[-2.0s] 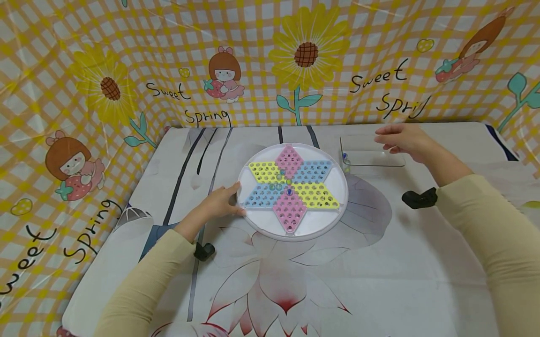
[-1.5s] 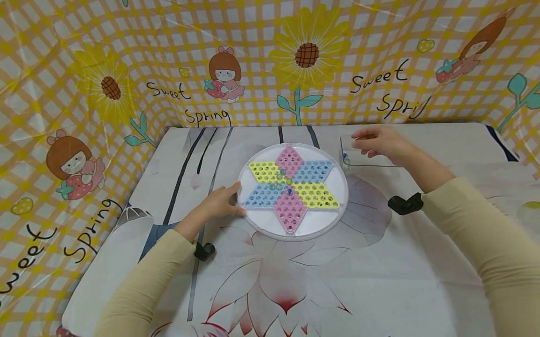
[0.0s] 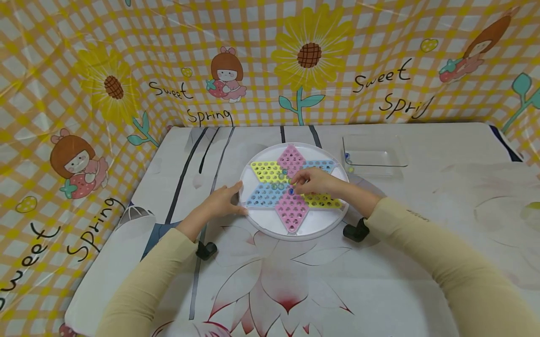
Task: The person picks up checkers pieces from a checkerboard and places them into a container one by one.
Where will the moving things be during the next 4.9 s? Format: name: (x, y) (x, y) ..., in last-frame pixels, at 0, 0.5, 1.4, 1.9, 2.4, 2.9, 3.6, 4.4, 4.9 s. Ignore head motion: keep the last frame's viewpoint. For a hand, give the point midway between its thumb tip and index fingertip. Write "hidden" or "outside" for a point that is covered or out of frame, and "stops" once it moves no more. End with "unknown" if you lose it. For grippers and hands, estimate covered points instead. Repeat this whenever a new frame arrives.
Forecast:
blue glass marble: (291, 192) (291, 191) (294, 191) (298, 188) (306, 181) (321, 169) (346, 150) (370, 139) (378, 136)
right hand: (307, 188) (305, 193) (307, 193) (312, 191) (319, 183) (332, 172) (356, 154) (378, 142) (386, 140)

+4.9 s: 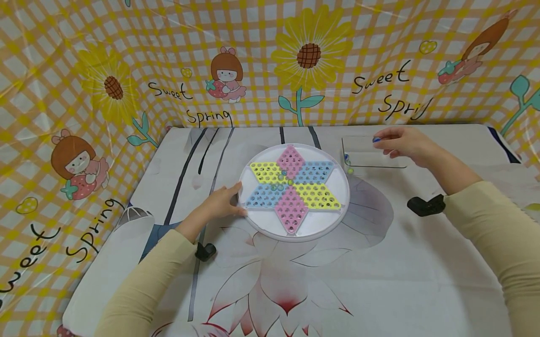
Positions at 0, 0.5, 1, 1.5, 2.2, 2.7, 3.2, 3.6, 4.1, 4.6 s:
blue glass marble: (376, 139) (385, 137) (390, 138) (351, 157) stops
right hand: (384, 141) (392, 140) (397, 140) (401, 139) (391, 138) (374, 136) (361, 139) (352, 143) (342, 146) (333, 151)

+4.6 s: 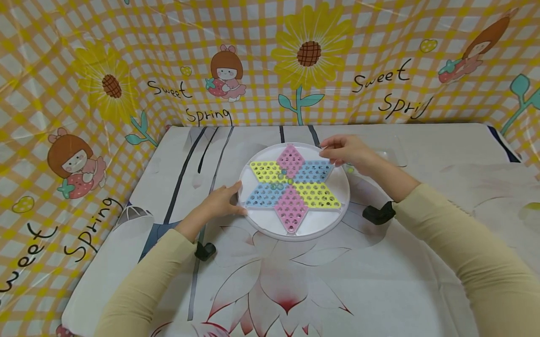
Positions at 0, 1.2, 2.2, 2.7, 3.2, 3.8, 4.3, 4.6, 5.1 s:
yellow glass marble: (290, 181) (290, 181) (290, 181) (290, 181) (294, 175) (305, 166) (316, 157) (322, 153) (337, 143)
right hand: (333, 150) (308, 175) (303, 182) (304, 183) (307, 177) (318, 168) (328, 160) (334, 155) (347, 145)

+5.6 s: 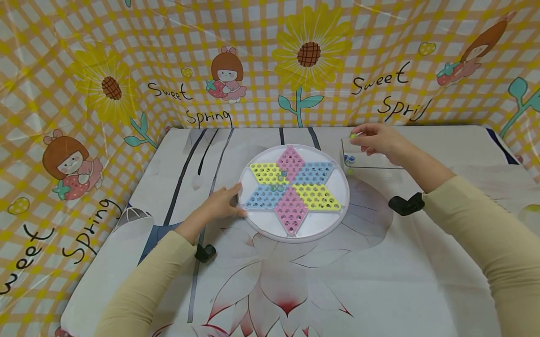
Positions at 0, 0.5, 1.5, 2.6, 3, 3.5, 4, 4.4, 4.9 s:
yellow glass marble: (353, 137) (370, 133) (392, 135) (347, 154) stops
right hand: (362, 139) (378, 135) (399, 137) (379, 140) (360, 145) (338, 154) (319, 166) (308, 175) (300, 182)

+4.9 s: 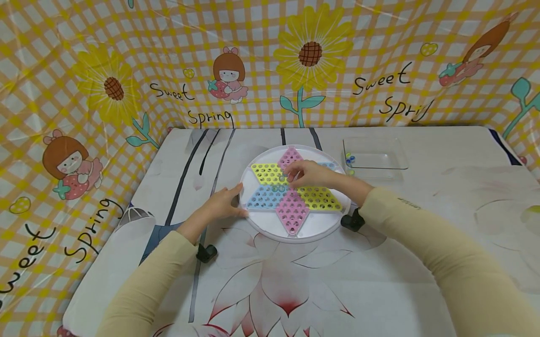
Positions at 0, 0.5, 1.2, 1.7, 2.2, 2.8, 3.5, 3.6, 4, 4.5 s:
clear greenish glass marble: (282, 188) (282, 188) (281, 188) (282, 188) (286, 182) (296, 174) (312, 164) (315, 162) (326, 155) (342, 148)
right hand: (302, 182) (298, 187) (295, 190) (296, 191) (301, 185) (311, 178) (326, 166) (328, 164) (339, 156) (353, 151)

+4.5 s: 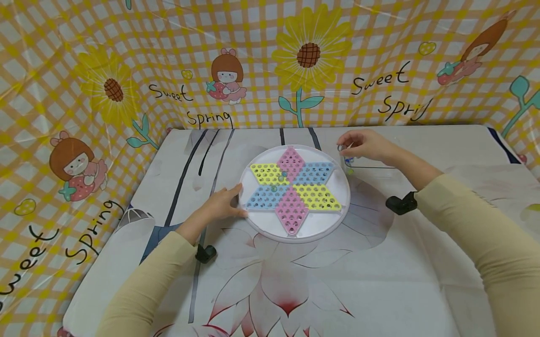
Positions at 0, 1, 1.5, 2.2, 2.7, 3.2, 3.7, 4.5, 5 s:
clear greenish glass marble: (340, 148) (366, 145) (372, 146) (353, 164) stops
right hand: (352, 151) (376, 147) (382, 148) (376, 146) (355, 149) (332, 153) (314, 161) (298, 174) (298, 176)

